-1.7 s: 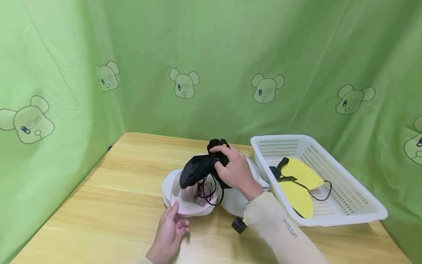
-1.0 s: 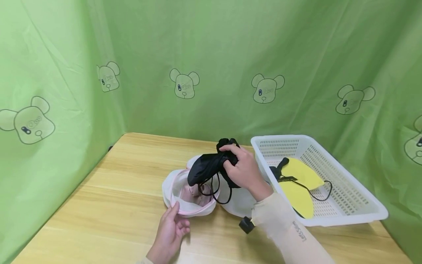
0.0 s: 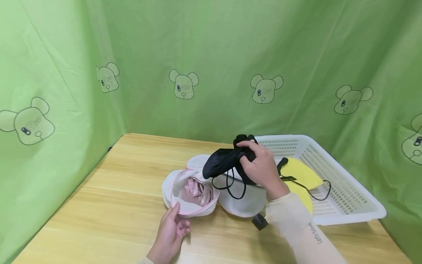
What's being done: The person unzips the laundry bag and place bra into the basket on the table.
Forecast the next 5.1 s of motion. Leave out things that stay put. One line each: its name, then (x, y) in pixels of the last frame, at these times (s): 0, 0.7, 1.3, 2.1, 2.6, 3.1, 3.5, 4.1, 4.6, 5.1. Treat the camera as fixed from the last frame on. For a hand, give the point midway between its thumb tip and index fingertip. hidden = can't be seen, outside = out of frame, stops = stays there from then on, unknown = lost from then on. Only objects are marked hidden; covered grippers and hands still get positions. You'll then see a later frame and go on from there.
black bra: (231, 161) (243, 159) (253, 157) (269, 157) (278, 157) (289, 157) (297, 160) (302, 163) (308, 164) (311, 188)
right hand: (250, 150) (262, 148) (273, 146) (289, 146) (300, 147) (313, 148) (321, 151) (326, 153) (332, 155) (334, 152)

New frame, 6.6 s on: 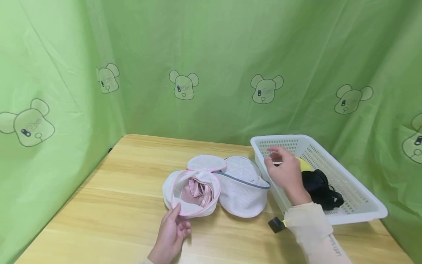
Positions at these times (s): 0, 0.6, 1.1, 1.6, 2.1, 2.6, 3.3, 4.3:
right hand: (277, 153) (250, 164) (235, 167) (220, 178) (213, 186) (207, 192) (203, 199) (210, 196)

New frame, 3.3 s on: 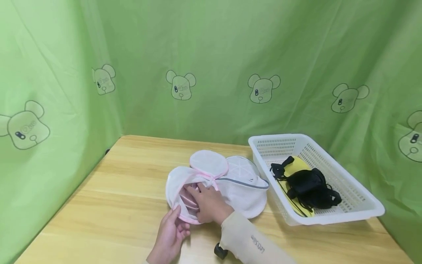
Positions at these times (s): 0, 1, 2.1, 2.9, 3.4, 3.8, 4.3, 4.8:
pink satin bra: (192, 197) (192, 198) (194, 187) (196, 182) (198, 178) (200, 173) (206, 167) (212, 163)
right hand: (202, 199) (208, 196) (211, 184) (214, 178) (216, 174) (219, 169) (225, 164) (232, 160)

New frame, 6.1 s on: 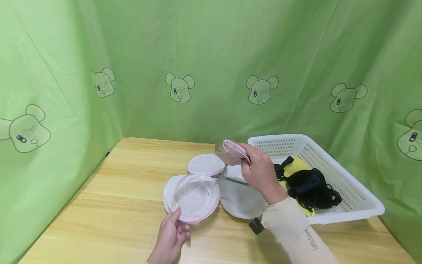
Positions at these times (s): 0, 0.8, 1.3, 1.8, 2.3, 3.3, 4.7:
pink satin bra: (231, 153) (242, 146) (251, 142) (263, 138) (274, 138) (293, 147) (305, 162)
right hand: (251, 151) (263, 146) (272, 143) (285, 140) (295, 140) (313, 148) (325, 164)

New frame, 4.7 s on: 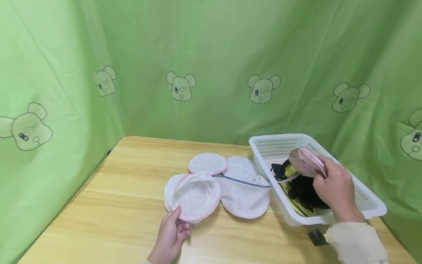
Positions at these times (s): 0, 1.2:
pink satin bra: (307, 162) (296, 186)
right hand: (327, 164) (318, 170)

